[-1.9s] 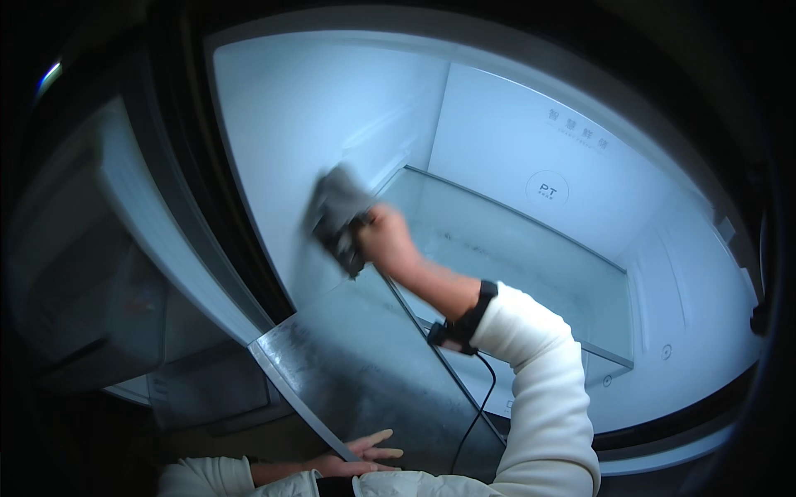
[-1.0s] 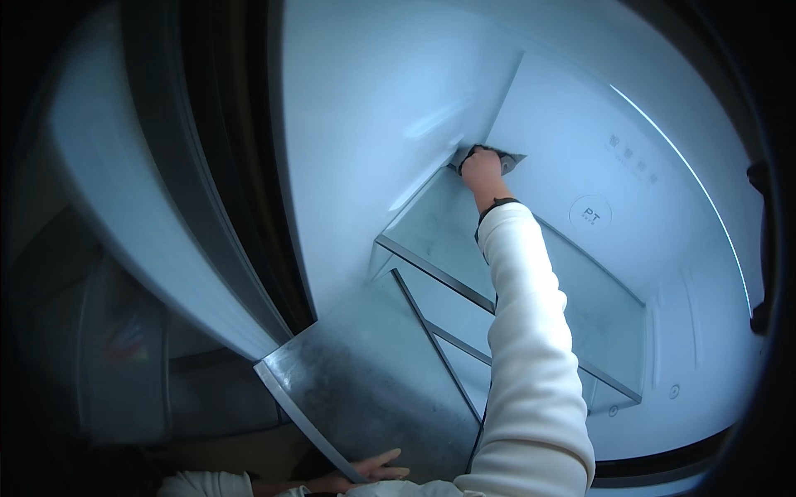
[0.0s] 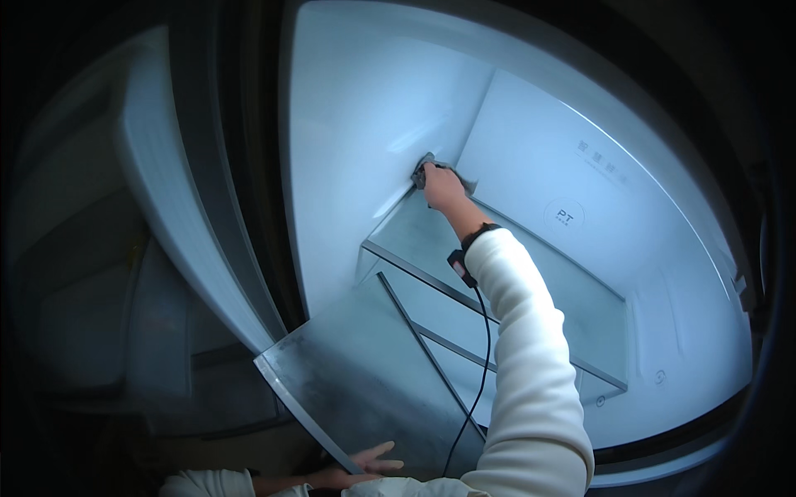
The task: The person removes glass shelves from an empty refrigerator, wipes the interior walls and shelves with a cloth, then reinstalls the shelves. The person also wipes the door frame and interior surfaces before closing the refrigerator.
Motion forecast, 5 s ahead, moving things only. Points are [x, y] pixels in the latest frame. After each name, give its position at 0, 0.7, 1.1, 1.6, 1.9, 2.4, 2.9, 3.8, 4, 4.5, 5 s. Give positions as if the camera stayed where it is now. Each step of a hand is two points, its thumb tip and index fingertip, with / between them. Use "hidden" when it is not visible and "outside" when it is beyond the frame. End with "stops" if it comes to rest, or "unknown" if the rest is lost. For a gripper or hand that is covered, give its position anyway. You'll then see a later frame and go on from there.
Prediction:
gray cleaning cloth: [435, 173] [402, 215] [457, 144] [418, 188] [528, 237] [564, 305] [370, 349] [422, 432] [447, 426] [378, 300] [399, 308]
glass shelf with gray trim: [373, 385] [371, 396] [369, 388] [385, 397] [401, 416] [394, 424] [385, 420] [373, 419] [372, 408] [361, 403] [372, 407]
left hand: [378, 475]/[388, 449] [368, 481]/[376, 446] [366, 481]/[385, 449] [363, 481]/[376, 447] [361, 477]/[368, 440] [365, 478]/[372, 438] [367, 480]/[378, 442] [363, 483]/[373, 448] [370, 485]/[377, 450] [373, 488]/[382, 451] [376, 490]/[386, 454]
right hand: [431, 181]/[430, 168] [435, 212]/[426, 196] [452, 152]/[452, 142] [421, 206]/[420, 203] [520, 258]/[519, 253] [559, 331]/[558, 318] [369, 402]/[370, 376] [431, 456]/[433, 441] [442, 431]/[449, 420] [364, 322]/[364, 297] [391, 330]/[397, 309]

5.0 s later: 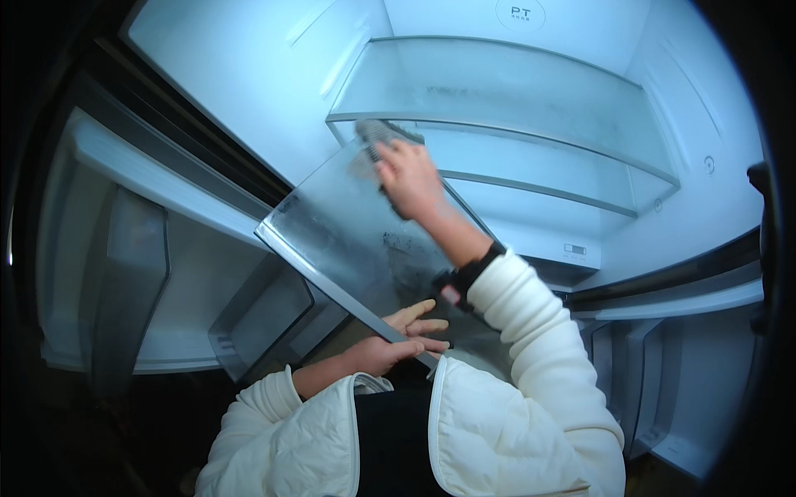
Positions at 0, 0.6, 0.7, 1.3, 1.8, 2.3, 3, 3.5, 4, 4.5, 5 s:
gray cleaning cloth: [377, 147] [544, 336] [527, 307] [396, 175] [537, 341] [491, 321] [505, 301] [524, 317] [543, 381] [509, 336] [517, 340]
glass shelf with gray trim: [392, 255] [402, 268] [397, 265] [412, 267] [435, 278] [467, 300] [455, 280] [454, 285] [466, 291] [453, 278] [457, 294]
left hand: [422, 348]/[430, 305] [417, 340]/[427, 304] [418, 341]/[428, 304] [424, 342]/[426, 305] [421, 338]/[424, 301] [422, 338]/[422, 299] [434, 336]/[433, 299] [425, 334]/[427, 299] [429, 333]/[434, 301] [451, 323]/[448, 298] [474, 324]/[476, 323]
right hand: [379, 171]/[377, 149] [542, 326]/[545, 326] [527, 294]/[526, 295] [394, 196]/[397, 168] [525, 340]/[532, 331] [483, 376]/[491, 343] [491, 307]/[497, 290] [518, 327]/[523, 316] [538, 382]/[539, 374] [485, 385]/[494, 345] [503, 376]/[501, 356]

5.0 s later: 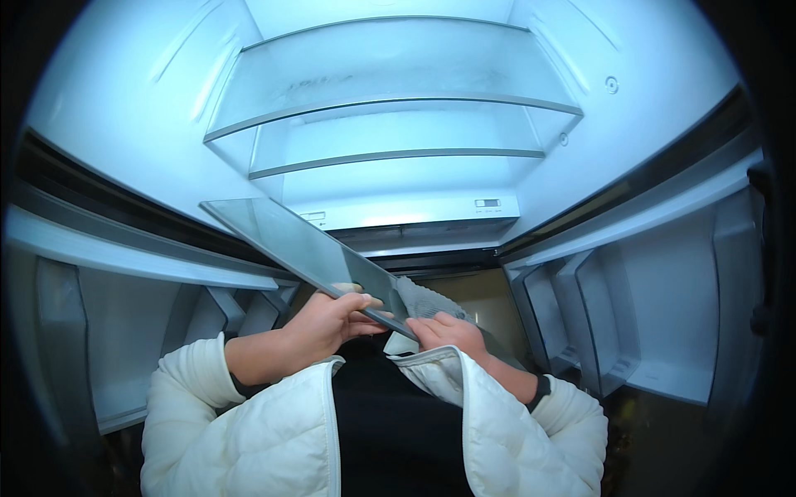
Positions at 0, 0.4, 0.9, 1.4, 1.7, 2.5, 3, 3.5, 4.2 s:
gray cleaning cloth: [427, 303] [418, 317] [431, 302] [457, 293] [474, 368] [497, 329] [496, 321] [458, 339] [377, 317]
glass shelf with gray trim: [348, 271] [357, 278] [384, 279] [421, 303] [428, 308] [421, 308] [420, 306] [428, 316] [414, 307]
left hand: [367, 295]/[375, 294] [369, 312]/[369, 306] [393, 299]/[398, 295] [403, 290]/[398, 282] [411, 291]/[399, 284] [408, 298]/[405, 294] [412, 299]/[406, 296] [409, 311]/[400, 308] [407, 301]/[401, 296]
right hand: [423, 342]/[413, 322] [433, 343]/[426, 329] [437, 323]/[431, 314] [472, 322]/[477, 313] [487, 365]/[487, 361] [504, 316]/[507, 316] [495, 311]/[502, 311] [459, 333]/[459, 332] [397, 308]/[391, 302]

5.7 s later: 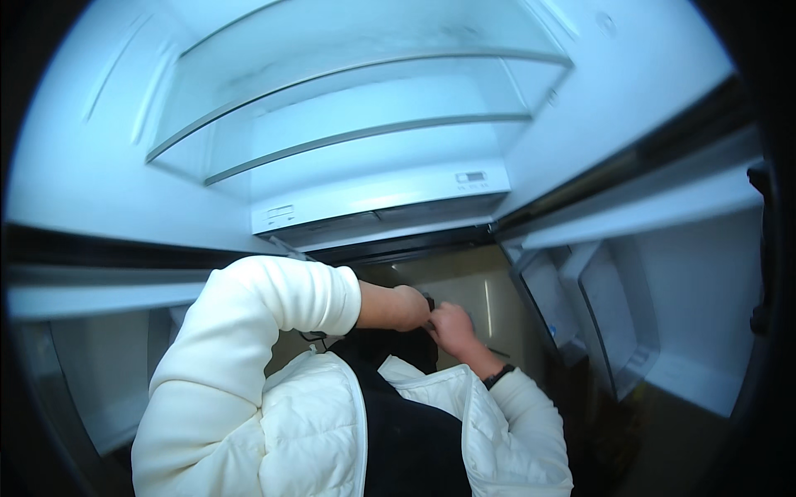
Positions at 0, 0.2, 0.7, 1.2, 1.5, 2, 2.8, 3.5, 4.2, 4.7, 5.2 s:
gray cleaning cloth: hidden hidden hidden [507, 297] [506, 211] [486, 131] [464, 84] [324, 38] [184, 121] [193, 99] [332, 52]
glass shelf with gray trim: [425, 308] [364, 276] [366, 256] [370, 150] [346, 138] [338, 134] [335, 152] [312, 152] [282, 148] [280, 144] [311, 168]
left hand: [402, 325]/[410, 323] [404, 321]/[436, 290] [330, 300]/[331, 278] [352, 267]/[371, 263] [319, 234]/[345, 228] [269, 194]/[305, 185] [251, 189]/[291, 173] [270, 207]/[303, 162] [281, 210]/[312, 169] [274, 212]/[303, 169] [233, 173]/[299, 154]
right hand: [427, 326]/[430, 322] [437, 326]/[440, 323] [459, 326]/[459, 317] [489, 241]/[487, 236] [467, 117]/[465, 117] [422, 50]/[438, 69] [384, 33]/[421, 49] [327, 40]/[331, 4] [207, 123]/[181, 121] [215, 109]/[195, 106] [349, 74]/[323, 52]

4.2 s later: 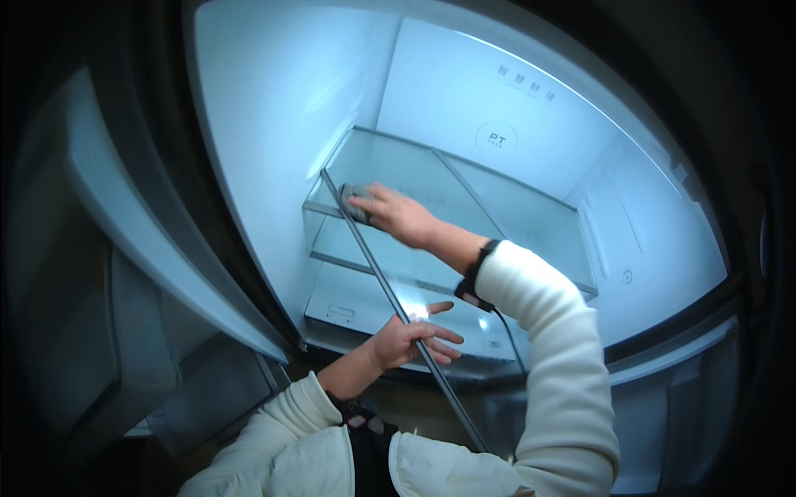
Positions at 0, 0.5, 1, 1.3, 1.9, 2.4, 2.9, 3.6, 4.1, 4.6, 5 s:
gray cleaning cloth: [356, 203] [363, 187] [484, 234] [428, 304] [573, 320] [534, 332] [567, 352] [527, 430] [543, 485] outside outside
glass shelf with gray trim: [442, 286] [445, 283] [457, 309] [469, 314] [486, 313] [472, 297] [493, 290] [477, 327] [437, 386] [448, 448] [448, 448]
left hand: [432, 328]/[446, 308] [430, 328]/[446, 306] [413, 286]/[441, 293] [390, 272]/[435, 282] [416, 289]/[436, 287] [412, 297]/[431, 292] [423, 323]/[443, 304] [439, 345]/[445, 334] [445, 372]/[459, 360] [452, 362]/[461, 344] [465, 346]/[473, 329]
right hand: [374, 220]/[354, 200] [377, 211]/[360, 194] [486, 254]/[479, 230] [449, 335]/[429, 309] [575, 324]/[572, 318] [536, 302]/[537, 312] [581, 326]/[581, 326] [575, 438]/[591, 434] outside outside outside

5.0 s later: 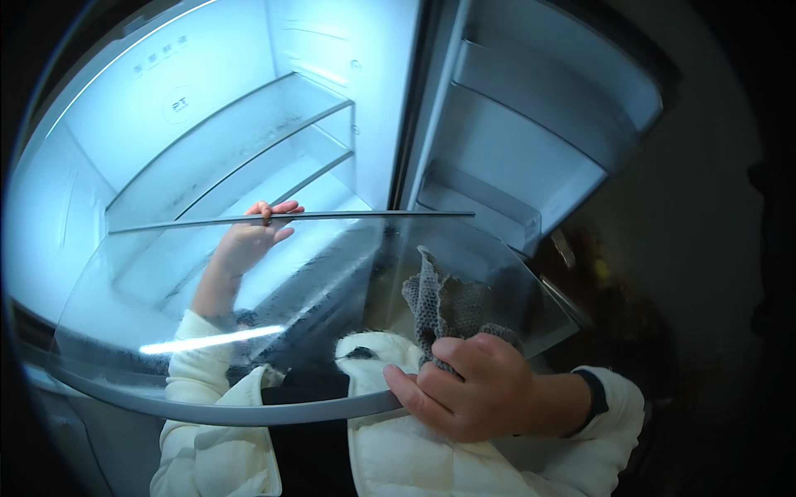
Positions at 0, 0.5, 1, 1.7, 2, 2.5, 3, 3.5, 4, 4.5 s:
gray cleaning cloth: [445, 311] [438, 302] [425, 292] [412, 250] [403, 233] [409, 232] [399, 232] [404, 237] [402, 220] [404, 221]
glass shelf with gray trim: [317, 311] [310, 301] [301, 292] [291, 271] [293, 259] [294, 254] [289, 257] [266, 290] [276, 269] [312, 252]
left hand: [274, 232]/[264, 217] [269, 216]/[259, 202] [262, 210]/[250, 198] [244, 195]/[231, 192] [226, 187]/[216, 186] [221, 183]/[213, 178] [218, 183]/[213, 176] [239, 186]/[232, 177] [238, 186]/[228, 185] [226, 189]/[212, 193]
right hand: [424, 383]/[400, 376] [426, 364]/[402, 358] [413, 348]/[394, 343] [411, 301]/[393, 300] [398, 285]/[384, 284] [401, 278]/[388, 279] [391, 277]/[379, 276] [407, 277]/[395, 278] [409, 270]/[395, 265] [404, 277]/[391, 271]

